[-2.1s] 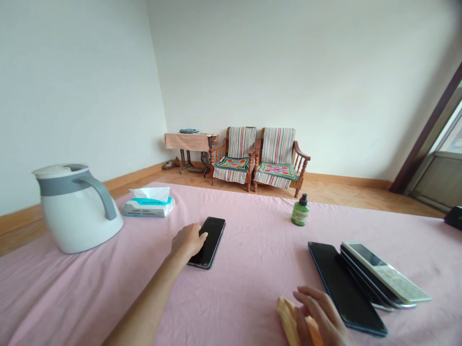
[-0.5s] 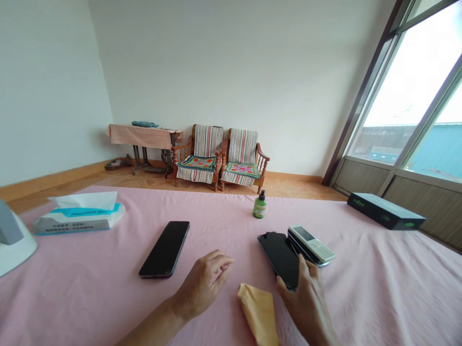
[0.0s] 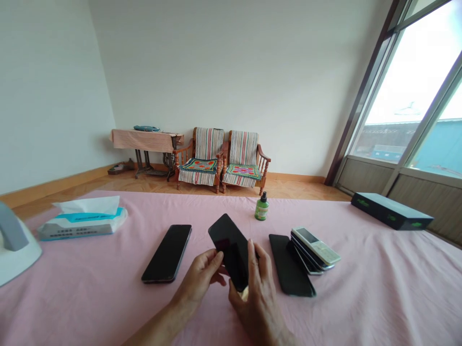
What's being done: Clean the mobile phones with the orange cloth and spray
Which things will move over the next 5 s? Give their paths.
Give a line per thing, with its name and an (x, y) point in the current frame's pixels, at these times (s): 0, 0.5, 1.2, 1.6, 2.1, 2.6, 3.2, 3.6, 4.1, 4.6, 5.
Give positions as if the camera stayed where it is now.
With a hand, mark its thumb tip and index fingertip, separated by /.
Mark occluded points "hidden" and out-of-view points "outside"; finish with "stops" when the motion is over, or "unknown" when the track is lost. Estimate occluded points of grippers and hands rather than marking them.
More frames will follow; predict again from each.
black smartphone with blue edge: (231, 250) (176, 231) (168, 251) (172, 250) (177, 249) (170, 249) (170, 249) (170, 249) (170, 249) (170, 249) hidden
black smartphone: (289, 263) (289, 263) (289, 263) (289, 263) (289, 263) (284, 254) (273, 256) (237, 261) (190, 228) (166, 246) (170, 250)
left hand: (228, 253)/(233, 262) (173, 224)/(174, 229) (164, 242)/(160, 243) (179, 253)/(167, 235) (181, 254)/(171, 230) (204, 249)/(203, 223) (234, 279)/(238, 259) (235, 265)/(243, 274) (181, 224)/(181, 233) (162, 229)/(160, 227) (167, 239)/(164, 243)
right hand: (238, 276)/(250, 243) (251, 276)/(255, 252) (251, 280)/(249, 263) (250, 281)/(247, 265) (250, 280)/(247, 265) (285, 273)/(289, 266) (278, 273)/(283, 252) (248, 287)/(247, 257) (255, 280)/(255, 258) (251, 285)/(250, 266) (251, 285)/(249, 270)

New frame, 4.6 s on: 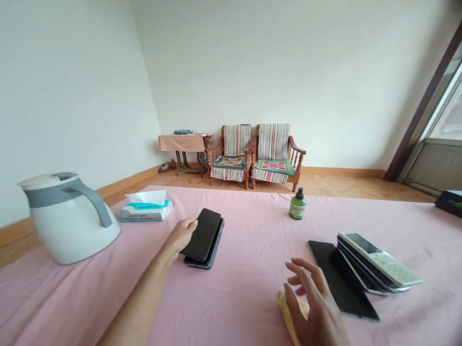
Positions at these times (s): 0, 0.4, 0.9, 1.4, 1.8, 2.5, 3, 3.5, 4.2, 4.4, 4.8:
black smartphone: (202, 235) (206, 239) (206, 242) (204, 242) (205, 241) (209, 244) stops
slim black smartphone: (341, 279) (341, 279) (341, 279) (341, 279) (341, 279) (330, 264) (326, 264) (312, 259) (284, 255) (273, 258) (223, 223)
left hand: (199, 219)/(197, 217) (203, 228)/(201, 231) (204, 231)/(201, 234) (195, 270)/(208, 227) (196, 268)/(209, 227) (219, 224)/(214, 208) (263, 279)/(268, 265) (266, 284)/(272, 274) (277, 278)/(281, 272) (266, 258)/(271, 265) (215, 218)/(217, 221)
right hand: (288, 287)/(286, 267) (288, 287)/(285, 271) (287, 288)/(284, 274) (286, 289)/(282, 276) (285, 290)/(282, 277) (333, 287)/(337, 284) (323, 285)/(336, 272) (321, 286)/(324, 254) (302, 259)/(295, 246) (296, 262)/(286, 247) (287, 270)/(280, 265)

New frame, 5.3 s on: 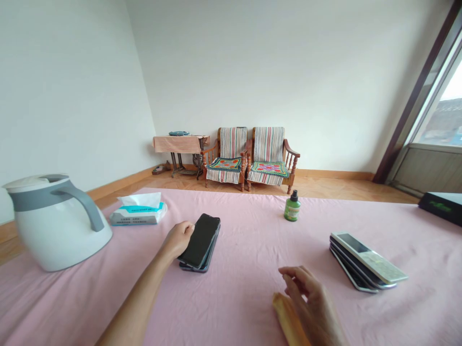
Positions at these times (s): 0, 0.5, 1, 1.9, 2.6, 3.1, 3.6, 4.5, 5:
white keypad phone: (368, 257) (368, 257) (368, 257) (368, 257) (361, 250) (316, 244) (266, 248) (234, 247) (224, 242)
left hand: (199, 226)/(197, 228) (195, 229)/(193, 231) (212, 235)/(199, 224) (217, 236)/(206, 209) (256, 285)/(263, 271) (257, 282)/(263, 276) (219, 232)/(222, 229) (244, 271)/(251, 269) (231, 258)/(236, 261)
right hand: (283, 277)/(277, 276) (284, 277)/(278, 276) (285, 277)/(277, 276) (284, 278)/(276, 277) (363, 254)/(374, 239) (321, 254)/(321, 234) (271, 256)/(268, 241) (275, 255)/(268, 252) (277, 257)/(270, 256)

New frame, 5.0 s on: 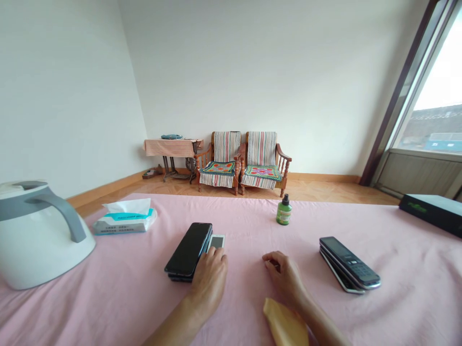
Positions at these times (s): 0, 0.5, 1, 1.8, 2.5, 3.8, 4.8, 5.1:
black keypad phone: (349, 260) (349, 260) (340, 251) (253, 266) (219, 247) (214, 254) (211, 254) (217, 250)
left hand: (223, 266)/(229, 269) (226, 269)/(232, 259) (232, 273)/(239, 266) (248, 266)/(244, 248) (215, 242)/(220, 225) (208, 244)/(185, 220) (205, 241)/(194, 228) (205, 240)/(194, 228)
right hand: (269, 263)/(262, 262) (312, 252)/(306, 241) (340, 260)/(347, 248) (256, 276)/(254, 253) (264, 275)/(258, 269) (264, 283)/(256, 282) (231, 298)/(215, 285) (245, 290)/(234, 269)

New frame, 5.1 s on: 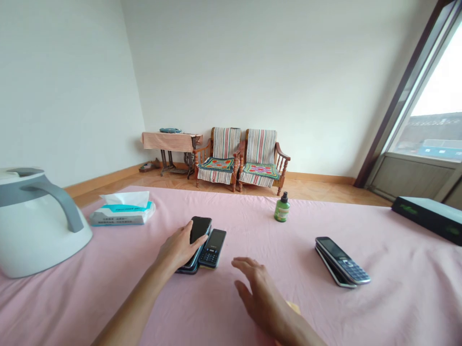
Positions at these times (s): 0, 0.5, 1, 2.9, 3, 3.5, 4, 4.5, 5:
blue and silver keypad phone: (343, 259) (337, 253) (298, 243) (211, 248) stops
small dark touchscreen phone: hidden hidden (340, 261) (340, 261) (340, 261) (331, 255) (309, 246) (225, 231) (210, 241)
left hand: (203, 234)/(193, 222) (202, 229)/(193, 218) (237, 248)/(237, 237) (202, 235)/(200, 229) (206, 235)/(200, 227) (207, 236)/(201, 225) (204, 235)/(199, 226) (202, 236)/(200, 226) (201, 231)/(202, 227)
right hand: (243, 283)/(232, 263) (338, 258)/(350, 247) (301, 255)/(300, 232) unknown

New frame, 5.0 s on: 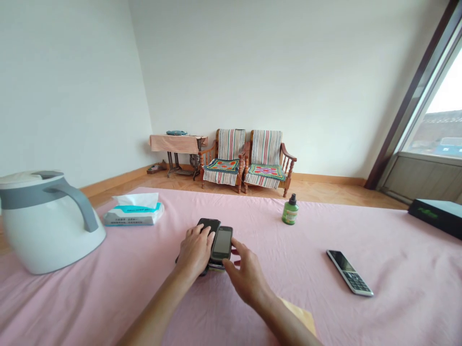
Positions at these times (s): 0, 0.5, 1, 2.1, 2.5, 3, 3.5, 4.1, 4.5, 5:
silver and black keypad phone: (349, 272) (349, 272) (349, 266) (227, 236) stops
left hand: (210, 233)/(211, 228) (215, 230)/(210, 227) (217, 229)/(213, 225) (217, 228)/(216, 241) (218, 229)/(217, 240) (217, 228)/(217, 240) (214, 226)/(215, 231) (232, 248)/(228, 228) (227, 244)/(223, 226) (228, 246)/(223, 222)
right hand: (228, 260)/(228, 237) (302, 255)/(299, 244) (344, 274)/(349, 267) (223, 240)/(221, 241) (224, 258)/(219, 243) (234, 258)/(230, 243) (251, 267)/(246, 255) (282, 289)/(274, 286) (285, 292)/(275, 291) (284, 291)/(275, 292)

